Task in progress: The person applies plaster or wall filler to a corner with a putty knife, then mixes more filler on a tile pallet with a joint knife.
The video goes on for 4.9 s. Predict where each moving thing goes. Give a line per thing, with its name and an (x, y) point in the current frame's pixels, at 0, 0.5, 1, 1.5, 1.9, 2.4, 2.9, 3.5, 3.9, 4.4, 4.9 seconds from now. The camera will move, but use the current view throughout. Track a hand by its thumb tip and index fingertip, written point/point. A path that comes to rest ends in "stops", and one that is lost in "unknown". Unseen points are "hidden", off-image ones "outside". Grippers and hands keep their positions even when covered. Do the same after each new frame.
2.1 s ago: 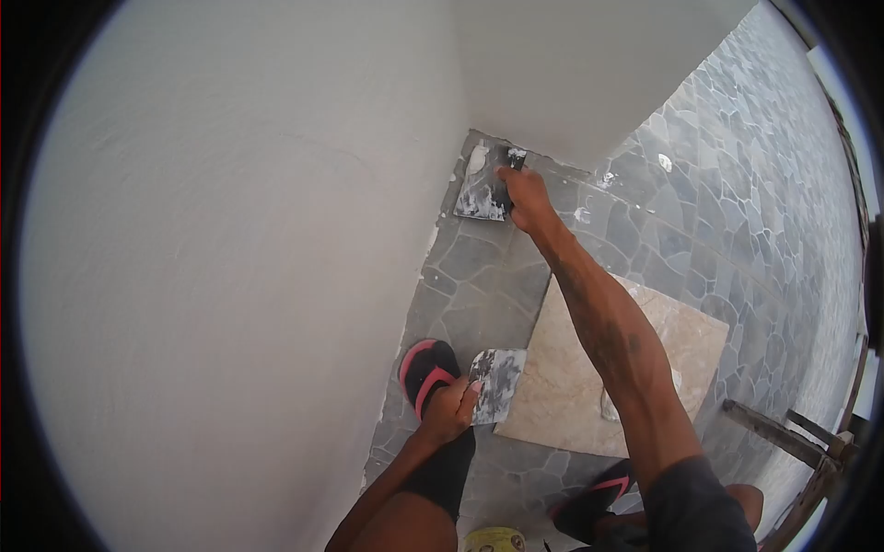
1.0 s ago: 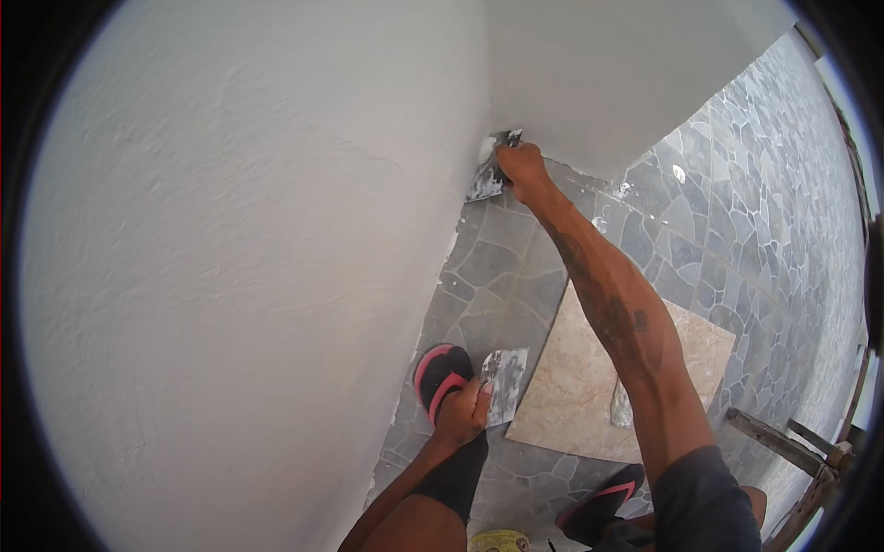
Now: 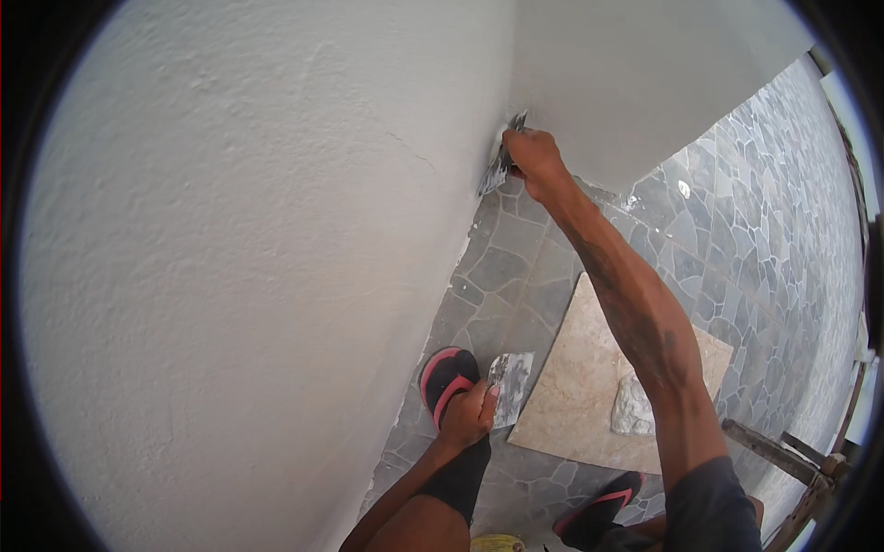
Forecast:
dark steel putty knife: (503, 155) (497, 143) (492, 120) (550, 152) (514, 187) (502, 178) (506, 150) (544, 135) (525, 130) (510, 132) (494, 180)
right hand: (501, 135)/(498, 142) (499, 117)/(495, 127) (492, 91)/(487, 106) (565, 148)/(558, 138) (523, 176)/(518, 177) (505, 159)/(502, 163) (507, 138)/(498, 131) (539, 151)/(538, 138) (528, 148)/(528, 125) (510, 152)/(515, 117) (503, 203)/(503, 164)

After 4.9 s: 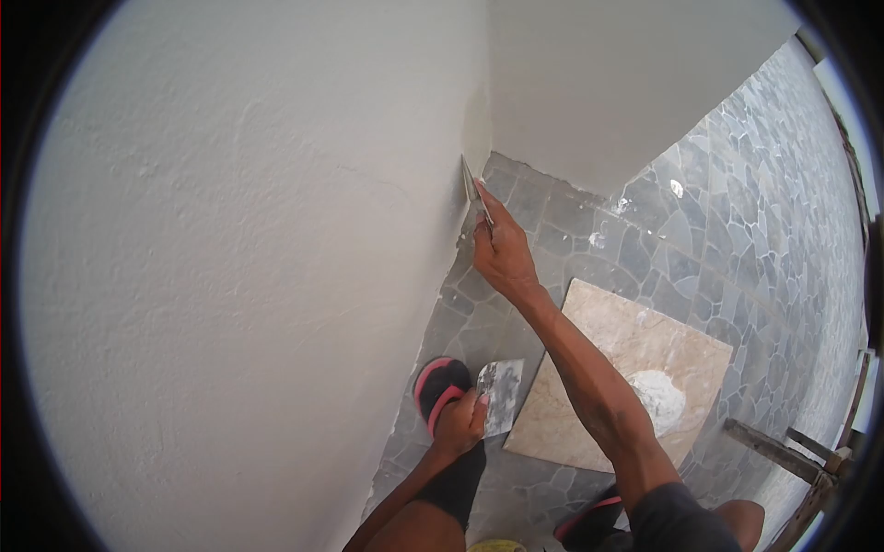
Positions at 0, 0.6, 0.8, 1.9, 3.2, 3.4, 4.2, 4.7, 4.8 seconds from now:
dark steel putty knife: (475, 192) (494, 117) (484, 127) (495, 185) (542, 229) (543, 340) (621, 319) (557, 352) (553, 352)
wide gray joint knife: (499, 397) (499, 397) (498, 398) (497, 398) (484, 376) (484, 357) (490, 309) (497, 309) (504, 308)
left hand: (485, 398)/(481, 402) (485, 398)/(479, 404) (485, 399)/(480, 403) (482, 399)/(479, 406) (461, 373)/(474, 372) (459, 343)/(484, 342) (463, 320)/(463, 296) (488, 346)/(478, 325) (496, 352)/(484, 333)
right hand: (484, 215)/(483, 175) (498, 143)/(498, 112) (488, 152)/(489, 110) (500, 171)/(501, 178) (558, 251)/(542, 224) (556, 366)/(530, 326) (638, 344)/(624, 312) (565, 370)/(559, 349) (562, 365)/(557, 347)

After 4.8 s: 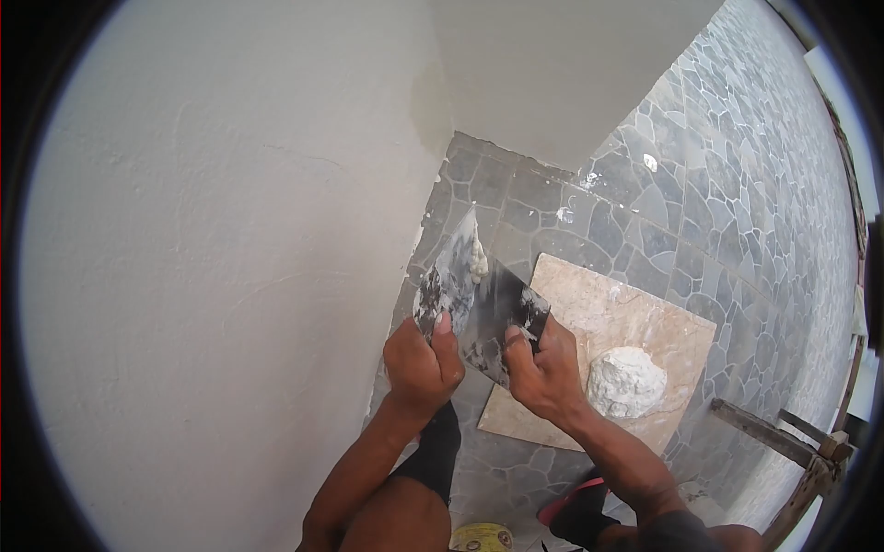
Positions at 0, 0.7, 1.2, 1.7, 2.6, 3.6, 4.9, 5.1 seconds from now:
dark steel putty knife: (503, 320) (488, 281) (460, 167) (454, 161) (462, 166) (440, 130) (441, 101) (436, 111)
wide gray joint knife: (450, 276) (419, 300) (457, 372) stops
left hand: (444, 320)/(432, 301) (410, 324)/(412, 332) (435, 371)/(441, 378) (436, 371)/(440, 380) (438, 372)/(440, 378) stops
right hand: (512, 333)/(508, 315) (508, 279)/(497, 266) (470, 156)/(469, 158) (459, 144)/(457, 150) (472, 151)/(471, 157) (442, 114)/(438, 124) (445, 130)/(445, 90) (439, 136)/(437, 94)

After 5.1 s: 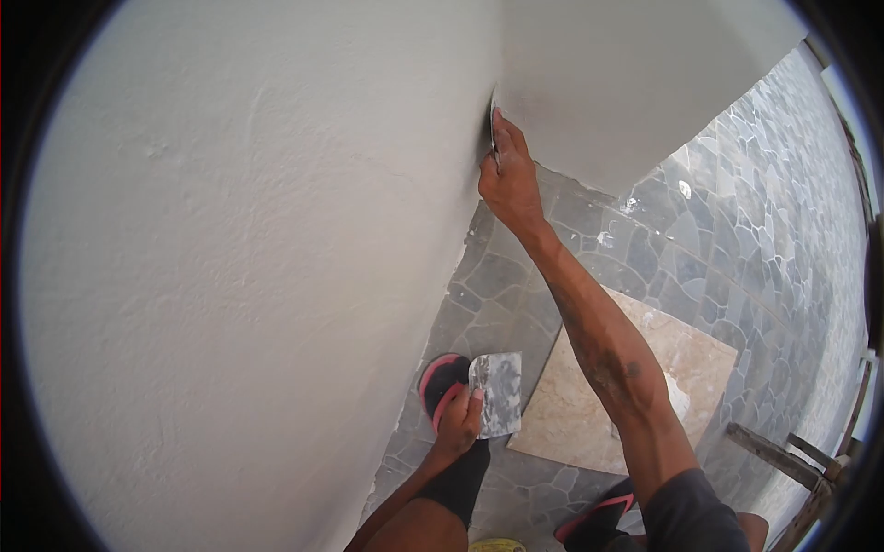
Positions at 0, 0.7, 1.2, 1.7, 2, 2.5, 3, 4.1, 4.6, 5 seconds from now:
dark steel putty knife: (495, 128) (509, 106) (471, 152) (534, 154) (508, 98) (454, 189) (503, 196) (492, 156) (460, 175) (529, 124)
right hand: (497, 155)/(497, 111) (510, 134)/(508, 102) (471, 196)/(477, 137) (525, 177)/(530, 148) (509, 131)/(509, 92) (465, 232)/(460, 172) (516, 180)/(512, 186) (493, 154)/(500, 137) (459, 216)/(462, 153) (528, 143)/(526, 135)

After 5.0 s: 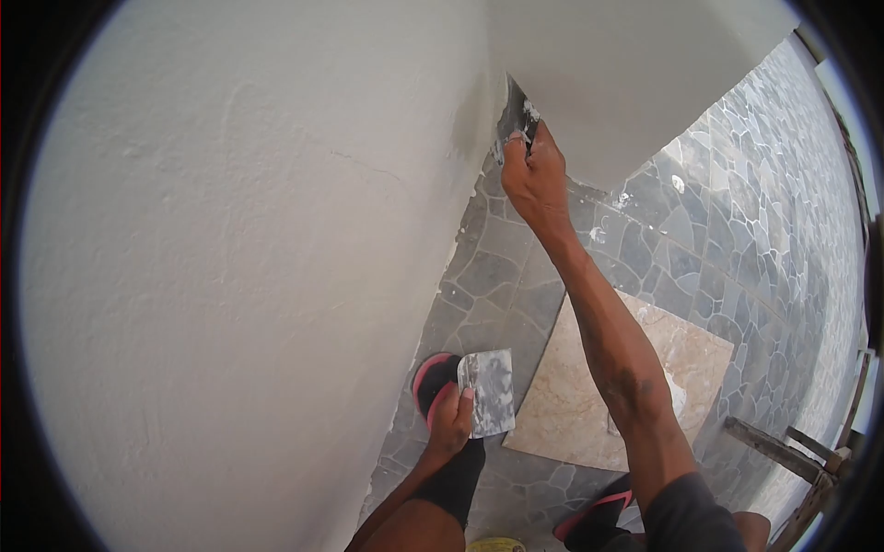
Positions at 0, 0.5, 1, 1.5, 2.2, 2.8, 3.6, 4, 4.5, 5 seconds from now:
dark steel putty knife: (517, 119) (481, 116) (401, 261) (662, 466) (662, 488) (606, 506) (601, 485) (596, 479) (602, 495) (603, 499)
wide gray joint knife: (486, 393) (486, 393) (495, 366) (508, 405) outside (622, 536) (617, 545) (606, 520) outside (630, 549)
left hand: (468, 390)/(467, 399) (467, 390)/(470, 395) (467, 388)/(472, 372) (489, 399)/(485, 398) outside (636, 541)/(627, 517) outside/(618, 525) (621, 529)/(598, 503) outside/(621, 535) outside/(630, 532)
right hand: (516, 138)/(514, 130) (479, 147)/(484, 107) (418, 324)/(417, 248) (686, 471)/(678, 443) (674, 490)/(677, 478) (618, 508)/(619, 498) (606, 491)/(605, 485) (606, 483)/(600, 477) (609, 498)/(608, 491) (610, 502)/(607, 495)

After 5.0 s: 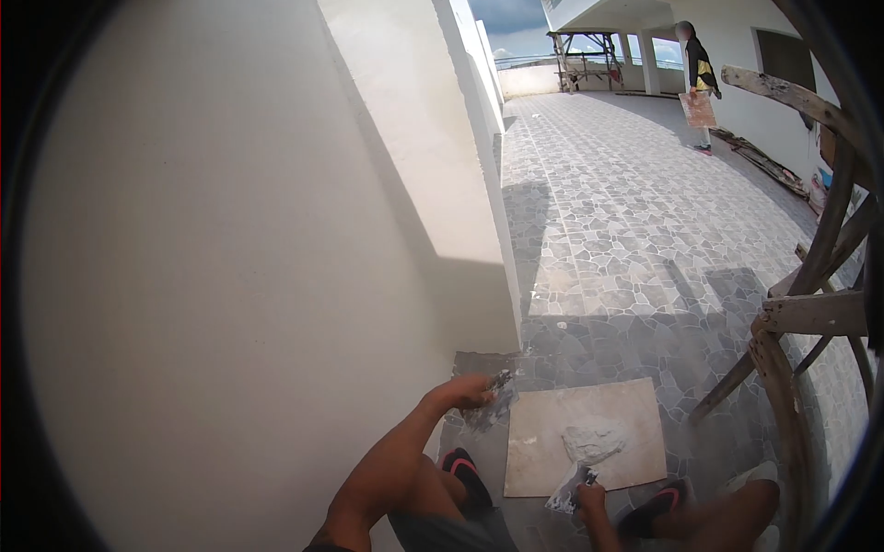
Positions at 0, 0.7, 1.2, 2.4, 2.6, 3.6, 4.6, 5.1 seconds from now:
dark steel putty knife: (572, 487) (634, 434) (621, 458) (633, 466) (634, 469) (600, 467) (556, 368) (580, 369)
wide gray joint knife: (490, 397) (504, 410) (510, 413) (515, 415) (520, 418) (513, 409) (530, 371) (528, 367)
left hand: (495, 397)/(487, 393) (506, 401)/(499, 397) (510, 403)/(501, 402) (509, 414)/(503, 407) (509, 421)/(503, 414) (509, 403)/(501, 401) (521, 358)/(535, 361) (515, 352)/(533, 359)
right hand: (577, 486)/(575, 485) (632, 446)/(635, 440) (619, 464)/(619, 451) (635, 461)/(637, 456) (637, 463)/(637, 460) (608, 460)/(609, 455) (573, 390)/(558, 367) (597, 386)/(578, 371)

